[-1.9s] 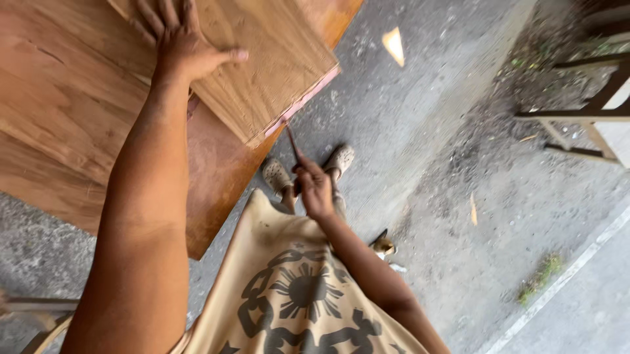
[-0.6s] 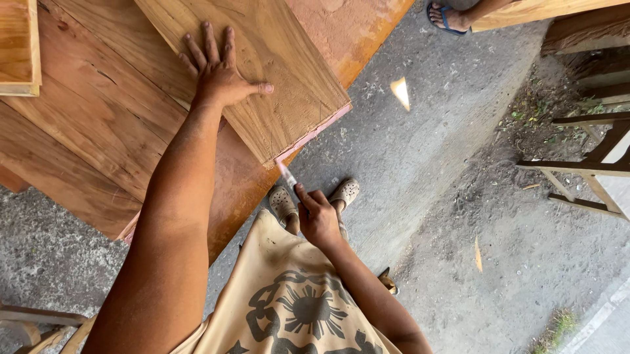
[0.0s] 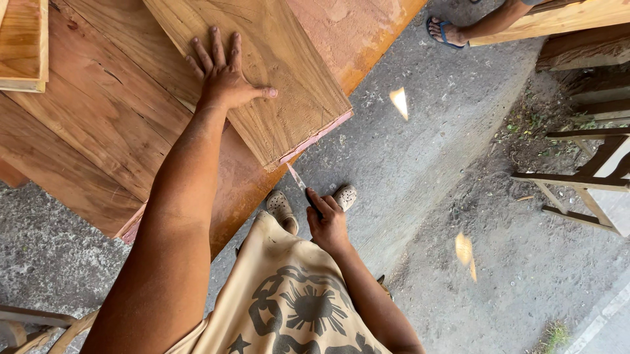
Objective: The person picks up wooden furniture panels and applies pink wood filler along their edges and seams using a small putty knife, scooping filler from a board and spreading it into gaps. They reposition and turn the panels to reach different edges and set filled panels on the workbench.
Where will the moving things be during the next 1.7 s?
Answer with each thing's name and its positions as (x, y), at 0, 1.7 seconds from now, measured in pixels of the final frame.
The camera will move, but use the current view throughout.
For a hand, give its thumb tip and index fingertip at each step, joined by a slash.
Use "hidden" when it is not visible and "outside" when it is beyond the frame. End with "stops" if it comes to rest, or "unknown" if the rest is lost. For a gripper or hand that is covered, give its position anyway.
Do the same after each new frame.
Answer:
small putty knife: (301, 186) (327, 168)
stack of wooden panels: (261, 69) (273, 87)
left hand: (277, 97)/(234, 27) (276, 98)/(243, 52)
right hand: (311, 209)/(309, 189) (331, 188)/(331, 177)

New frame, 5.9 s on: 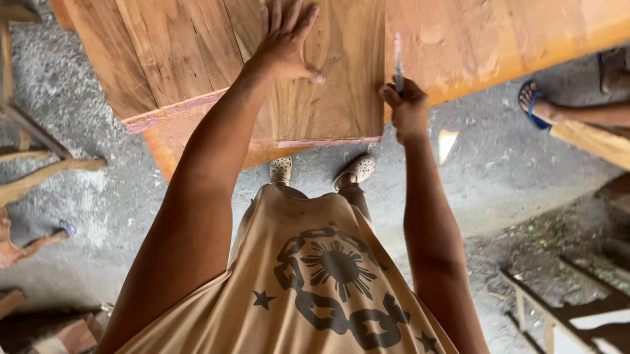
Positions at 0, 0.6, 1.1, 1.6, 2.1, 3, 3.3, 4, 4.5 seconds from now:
small putty knife: (399, 71) (405, 57) (423, 80) (438, 100) (453, 118) (459, 29) (470, 40) outside outside
stack of wooden panels: (330, 64) (323, 49) (274, 96) (252, 105) (238, 71) (237, 50) (240, 42) outside outside
left hand: (324, 85)/outside (318, 80)/(299, 18) (289, 50)/(282, 51) (270, 55)/(258, 57) (239, 62)/(198, 22) (248, 41)/outside (227, 2)/outside outside outside
right hand: (379, 77)/(386, 69) (392, 72)/(382, 65) (326, 54)/(323, 52) (376, 112)/(366, 102) (441, 127)/(437, 116) (458, 58)/(451, 48) (463, 70)/(458, 58) outside outside

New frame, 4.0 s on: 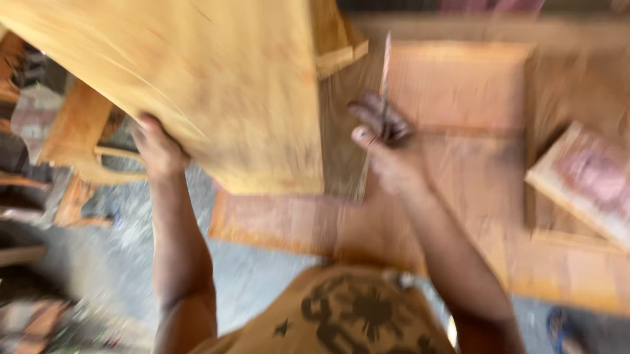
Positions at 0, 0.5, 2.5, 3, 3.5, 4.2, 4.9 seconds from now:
small putty knife: (384, 90) (415, 89) (600, 237) outside (592, 194) (482, 136) (505, 154)
stack of wooden panels: (207, 88) (325, 53) hidden hidden hidden (331, 140) (332, 148)
left hand: (145, 124)/(152, 86) (248, 122)/(234, 101) unknown
right hand: (358, 140)/(364, 110) (396, 89)/(399, 98) (599, 244)/(599, 240) outside (596, 204)/(594, 198) (494, 181)/(496, 155) (553, 207)/(546, 171)

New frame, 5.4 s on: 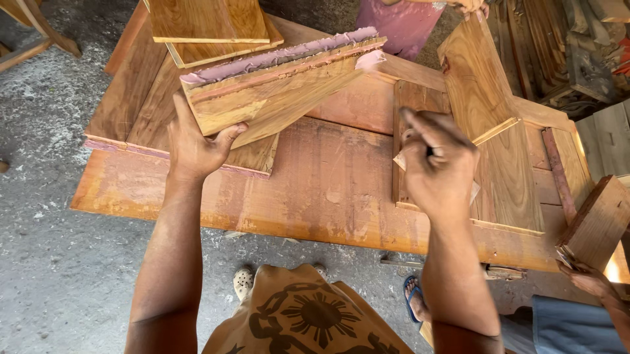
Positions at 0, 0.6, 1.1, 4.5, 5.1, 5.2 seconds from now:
small putty knife: (402, 110) (417, 93) (392, 111) (417, 177) (378, 108) (392, 105)
stack of wooden panels: (276, 90) (277, 89) (283, 87) (228, 99) (283, 80) (287, 82)
left hand: (250, 125)/(199, 93) (250, 124)/(201, 94) (253, 125)/(203, 93) (210, 99)/(200, 81) (253, 122)/(204, 87) (254, 123)/(206, 90)
right hand: (411, 138)/(399, 114) (431, 131)/(425, 103) (415, 141)/(404, 116) (422, 193)/(420, 184) (383, 136)/(385, 114) (403, 129)/(397, 104)

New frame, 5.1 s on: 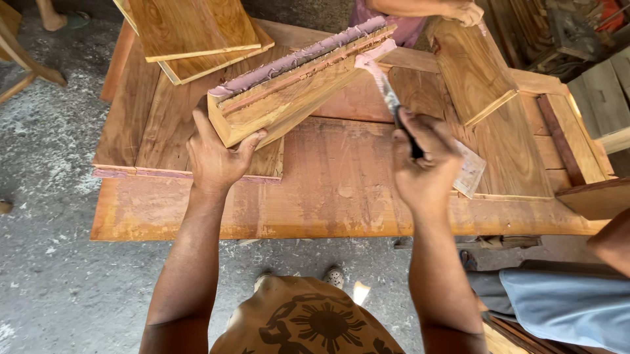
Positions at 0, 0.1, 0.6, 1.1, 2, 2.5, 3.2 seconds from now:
small putty knife: (393, 102) (406, 98) (361, 92) (375, 98) (341, 103) (348, 102) (316, 107)
left hand: (266, 132)/(214, 104) (267, 133)/(216, 107) (269, 123)/(216, 88) (269, 119)/(220, 98) (271, 118)/(223, 100) (272, 116)/(224, 101) (273, 116)/(223, 95)
right hand: (401, 129)/(401, 108) (420, 120)/(412, 96) (375, 134)/(372, 110) (399, 128)/(386, 103) (370, 133)/(359, 111) (373, 138)/(355, 108) (341, 155)/(328, 126)

